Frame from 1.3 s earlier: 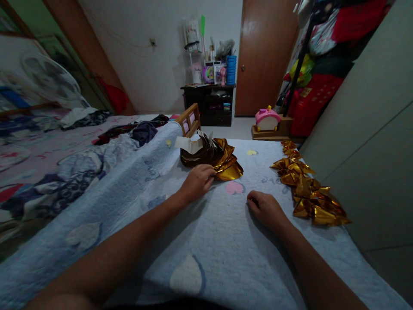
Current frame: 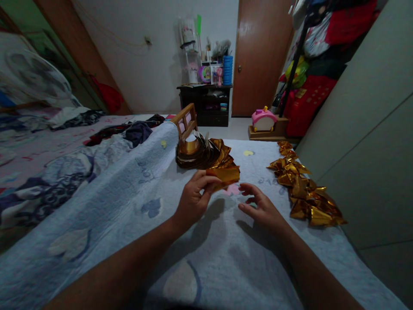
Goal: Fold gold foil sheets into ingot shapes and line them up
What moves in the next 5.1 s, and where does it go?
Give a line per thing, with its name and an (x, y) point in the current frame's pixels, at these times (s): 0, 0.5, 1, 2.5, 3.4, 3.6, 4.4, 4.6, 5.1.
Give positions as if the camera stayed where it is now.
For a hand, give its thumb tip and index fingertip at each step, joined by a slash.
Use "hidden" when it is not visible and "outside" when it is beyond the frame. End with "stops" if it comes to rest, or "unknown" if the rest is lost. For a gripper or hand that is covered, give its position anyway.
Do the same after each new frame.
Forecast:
gold foil sheet with white back: (223, 176) (235, 204) (237, 210) (237, 211) (237, 211) (237, 211) (238, 209) (235, 210) (234, 213)
thin stack of curved gold foil sheets: (188, 147) (188, 147) hidden (189, 143) (187, 181) (188, 180) (189, 184) stops
left hand: (214, 183)/(221, 183) (221, 195)/(223, 185) (198, 154)/(195, 144) (193, 153)/(191, 143) (193, 189)/(199, 182) (197, 195)/(199, 188) (238, 217)/(237, 188) (232, 206)/(232, 189) (229, 208)/(229, 198)
right hand: (239, 204)/(238, 189) (239, 202)/(239, 188) (240, 201)/(243, 184) (239, 202)/(241, 186) (240, 202)/(243, 186) (240, 201)/(243, 186) (242, 203)/(243, 179) (239, 207)/(236, 197) (239, 210)/(237, 196)

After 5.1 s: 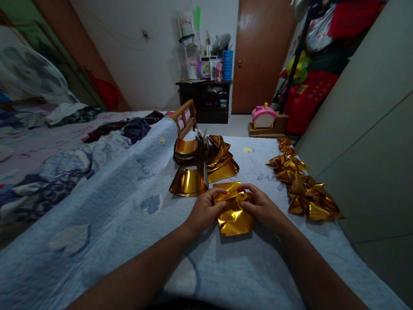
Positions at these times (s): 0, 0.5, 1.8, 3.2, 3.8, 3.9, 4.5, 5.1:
left hand: (228, 204)/(228, 194) (226, 202)/(221, 178) (221, 212)/(226, 210) (225, 210)/(223, 202) (227, 210)/(227, 210) (228, 209)/(229, 209) (229, 202)/(225, 201) (226, 198)/(223, 202)
right hand: (238, 205)/(236, 192) (239, 209)/(234, 191) (248, 208)/(245, 207) (241, 205)/(239, 205) (239, 205)/(237, 194) (238, 204)/(237, 201) (239, 198)/(241, 199) (241, 196)/(243, 201)

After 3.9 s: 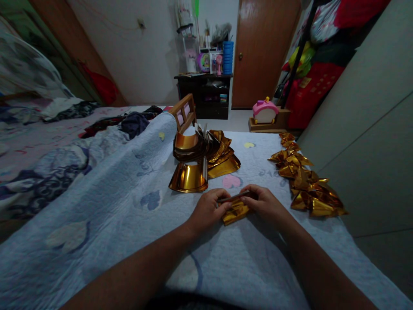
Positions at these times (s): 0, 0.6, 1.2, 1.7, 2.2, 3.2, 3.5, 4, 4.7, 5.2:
left hand: (230, 205)/(230, 205) (231, 198)/(227, 197) (228, 194)/(224, 197) (226, 194)/(223, 199) (225, 194)/(224, 200) (229, 203)/(229, 200) (230, 207)/(228, 210) (231, 218)/(234, 205) (224, 219)/(234, 205) (223, 219)/(233, 206)
right hand: (239, 200)/(239, 197) (242, 194)/(243, 195) (244, 192)/(245, 197) (242, 192)/(244, 198) (243, 191)/(244, 199) (240, 197)/(240, 198) (242, 194)/(240, 194) (237, 205)/(237, 203) (241, 213)/(245, 197) (257, 211)/(252, 197)

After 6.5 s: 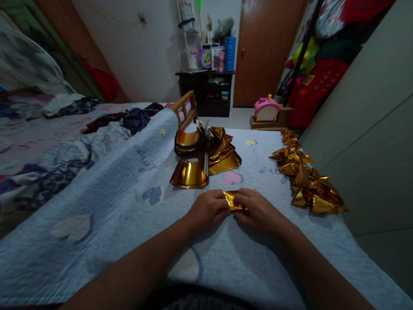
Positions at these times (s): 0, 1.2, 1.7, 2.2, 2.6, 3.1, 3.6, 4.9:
left hand: (231, 210)/(233, 211) (224, 206)/(223, 210) (223, 205)/(221, 207) (222, 204)/(221, 204) (228, 219)/(230, 217) (229, 219)/(235, 209) (225, 221)/(229, 218) (217, 222)/(225, 212)
right hand: (238, 212)/(231, 208) (245, 203)/(245, 207) (243, 201)/(245, 206) (244, 202)/(245, 205) (245, 201)/(247, 203) (247, 195)/(244, 194) (236, 201)/(233, 203) (248, 202)/(239, 183)

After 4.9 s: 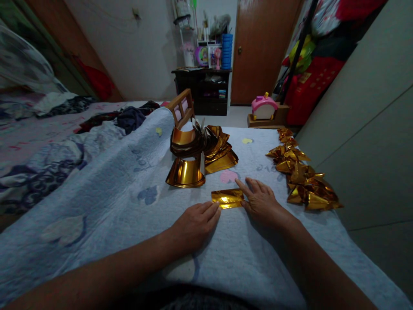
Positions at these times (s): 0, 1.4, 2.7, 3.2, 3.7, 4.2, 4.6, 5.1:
gold foil sheet with white back: (228, 199) (229, 199) (232, 199) (227, 191) (225, 188) (226, 185) (233, 193) (226, 216)
left hand: (213, 221)/(222, 211) (221, 194)/(221, 199) (224, 206)/(233, 196) (227, 194)/(226, 201) (224, 194)/(223, 195) (224, 195)/(224, 191) (223, 199)/(227, 188) (227, 200)/(223, 194)
right hand: (245, 200)/(236, 181) (237, 190)/(237, 193) (236, 190)/(238, 188) (237, 188)/(239, 187) (239, 190)/(241, 189) (234, 196)/(233, 189) (236, 191)/(233, 186) (228, 209)/(228, 207)

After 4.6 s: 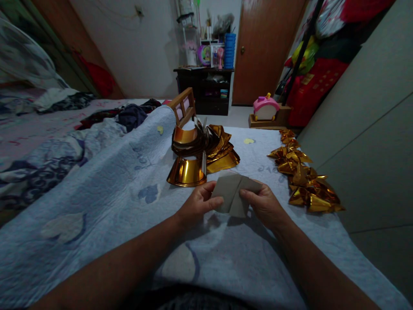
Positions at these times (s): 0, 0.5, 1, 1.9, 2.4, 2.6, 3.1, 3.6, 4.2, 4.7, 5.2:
gold foil sheet with white back: (235, 194) (228, 216) (223, 192) (226, 192) (224, 188) (226, 188) (228, 184) (228, 181) (230, 183) stops
left hand: (225, 199)/(229, 189) (228, 200)/(225, 194) (215, 180)/(210, 181) (219, 193)/(223, 189) (219, 191)/(219, 186) (219, 190)/(220, 186) (224, 196)/(226, 188) (225, 195)/(225, 189) (225, 194)/(224, 190) (227, 195)/(222, 192) (226, 196)/(219, 196)
right hand: (238, 191)/(235, 186) (229, 209)/(229, 208) (233, 198)/(232, 190) (238, 188)/(245, 177) (241, 195)/(232, 189) (235, 203)/(228, 195) (235, 192)/(235, 195) (235, 189)/(244, 186) (237, 188)/(234, 190) (236, 189)/(238, 194) (236, 190)/(237, 194)

